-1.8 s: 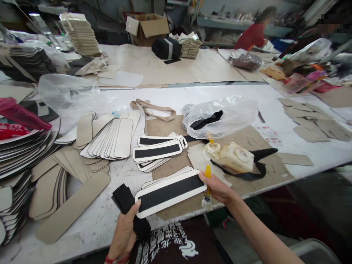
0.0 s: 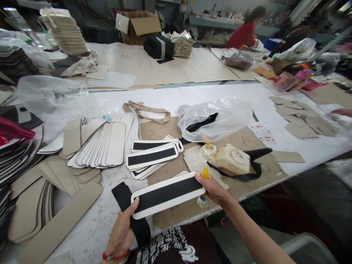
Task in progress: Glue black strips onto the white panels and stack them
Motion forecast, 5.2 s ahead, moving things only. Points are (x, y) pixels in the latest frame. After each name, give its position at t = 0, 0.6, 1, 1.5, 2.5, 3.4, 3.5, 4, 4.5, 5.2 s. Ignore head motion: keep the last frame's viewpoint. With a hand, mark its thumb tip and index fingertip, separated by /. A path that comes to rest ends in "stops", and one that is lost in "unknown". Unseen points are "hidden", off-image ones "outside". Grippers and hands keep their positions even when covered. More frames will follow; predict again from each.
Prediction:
yellow glue brush: (205, 183) (187, 148) (185, 178) (164, 203) (195, 195) (182, 203) (170, 215) (188, 200) (177, 196) (161, 208)
bundle of black strips: (130, 211) (110, 190) (129, 206) (130, 206) (131, 205) (129, 207) (129, 206) (118, 217) (131, 209) (121, 235)
white panel with black strip: (168, 194) (154, 154) (152, 150) stops
left hand: (140, 200)/(139, 191) (118, 174)/(120, 177) (140, 204)/(137, 203) (141, 209)/(140, 209) (145, 209)/(142, 210) (144, 210)/(142, 210) (144, 210)/(142, 210) (129, 213)/(132, 217) (143, 212)/(142, 214) (132, 228)/(143, 226)
right hand: (196, 175)/(194, 181) (181, 149)/(185, 156) (186, 169)/(179, 176) (157, 202)/(160, 203) (191, 192)/(187, 189) (179, 201)/(174, 198) (168, 211)/(164, 210) (186, 193)/(183, 198) (176, 191)/(172, 195) (151, 210)/(153, 213)

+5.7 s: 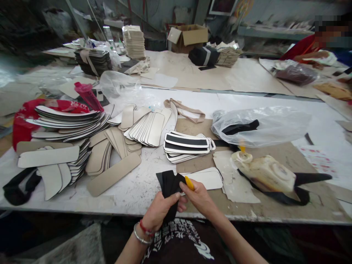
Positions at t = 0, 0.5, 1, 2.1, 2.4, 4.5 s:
yellow glue brush: (189, 184) (224, 175) (182, 180) (220, 177) (217, 174) hidden
bundle of black strips: (169, 192) (180, 196) (162, 186) (162, 184) (163, 182) (160, 171)
white panel: (198, 180) (198, 180) (198, 180) (198, 180) (198, 180) (193, 165)
black strip: (178, 183) (203, 196) (194, 189) (194, 183) (192, 182) (193, 165)
left hand: (180, 192)/(184, 195) (186, 206)/(189, 211) (171, 185)/(168, 185) (172, 182)/(168, 185) (173, 182)/(169, 185) (168, 159)/(166, 157)
right hand: (181, 185)/(184, 191) (218, 164)/(218, 170) (179, 183)/(183, 184) (217, 178)/(219, 180) (214, 175)/(218, 176) unknown

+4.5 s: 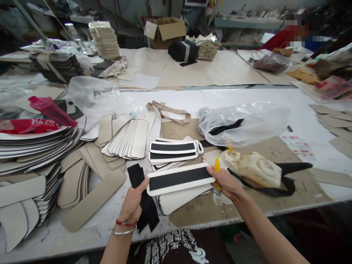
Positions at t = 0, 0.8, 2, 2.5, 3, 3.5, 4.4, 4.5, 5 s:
yellow glue brush: hidden (202, 185) (258, 160) (244, 151) (254, 158) (186, 205) (199, 207) (193, 213) (177, 200)
bundle of black strips: (142, 195) (151, 199) hidden hidden (151, 197) (149, 207) (149, 205) (150, 204) (147, 220)
white panel: (180, 178) (179, 150) stops
black strip: (180, 178) (179, 150) stops
left hand: (150, 180)/(150, 175) (162, 201)/(156, 200) unknown

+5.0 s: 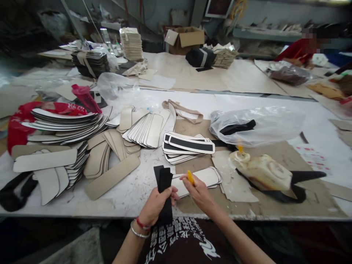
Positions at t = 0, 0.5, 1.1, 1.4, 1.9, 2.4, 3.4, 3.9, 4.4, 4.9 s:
yellow glue brush: (190, 179) (199, 185) (231, 169) (181, 181) (174, 182) (178, 184) (214, 170) (223, 171) (228, 177) (228, 177)
bundle of black strips: (164, 191) (172, 192) (173, 200) (157, 188) (160, 186) (161, 185) (162, 184) (162, 184) (159, 186) (159, 180)
white panel: (195, 180) (195, 180) (195, 180) (195, 180) (195, 180) (195, 180) (195, 180) (195, 180) (196, 183) (193, 173)
black strip: hidden (184, 182) (225, 195) (198, 199) (196, 197) (196, 197) (190, 184) (191, 183) (195, 185) (192, 176)
left hand: (174, 186)/(179, 191) (182, 192)/(185, 199) (181, 202)/(183, 208) (169, 190)/(167, 190) (172, 188)/(169, 190) (172, 188)/(170, 189) (173, 186)/(171, 189) (174, 185)/(171, 189) (170, 187)/(168, 191) (168, 172)/(167, 175)
right hand: (185, 181)/(184, 183) (191, 175)/(191, 180) (216, 171)/(220, 174) (180, 185)/(183, 186) (175, 185)/(177, 183) (181, 189)/(183, 185) (212, 173)/(214, 173) (220, 171)/(222, 174) (218, 177)/(225, 182) (220, 168)/(222, 174)

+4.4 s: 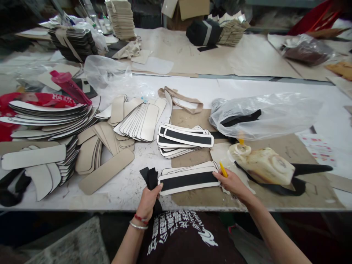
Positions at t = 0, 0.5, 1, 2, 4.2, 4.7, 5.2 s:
yellow glue brush: (224, 173) (224, 173) (226, 146) (218, 179) hidden hidden (184, 185)
bundle of black strips: (151, 183) (150, 178) (145, 143) (155, 178) hidden hidden (154, 198)
white panel: (190, 180) (187, 171) hidden hidden hidden hidden hidden
black strip: (190, 180) (186, 172) (184, 137) stops
left hand: (163, 184)/(161, 188) (160, 170)/(159, 173) (156, 144)/(154, 150) (168, 185)/(164, 187) unknown
right hand: (214, 173)/(221, 178) (216, 165)/(218, 170) (220, 141)/(217, 148) (212, 174)/(211, 175) unknown

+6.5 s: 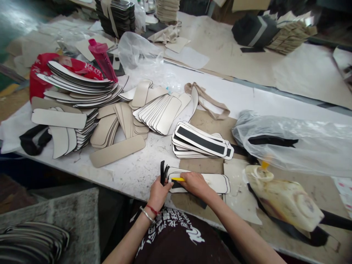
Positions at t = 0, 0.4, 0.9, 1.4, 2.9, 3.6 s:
yellow glue brush: (179, 180) (177, 179) (176, 179) (186, 180) (220, 181) (222, 181)
black strip: (190, 193) (185, 188) (180, 186) (181, 185) (196, 182) (196, 183)
right hand: (179, 180)/(182, 181) (179, 180)/(181, 180) (178, 180)/(181, 179) (188, 184)/(192, 183) (228, 186)/(226, 183) (223, 184)/(223, 181)

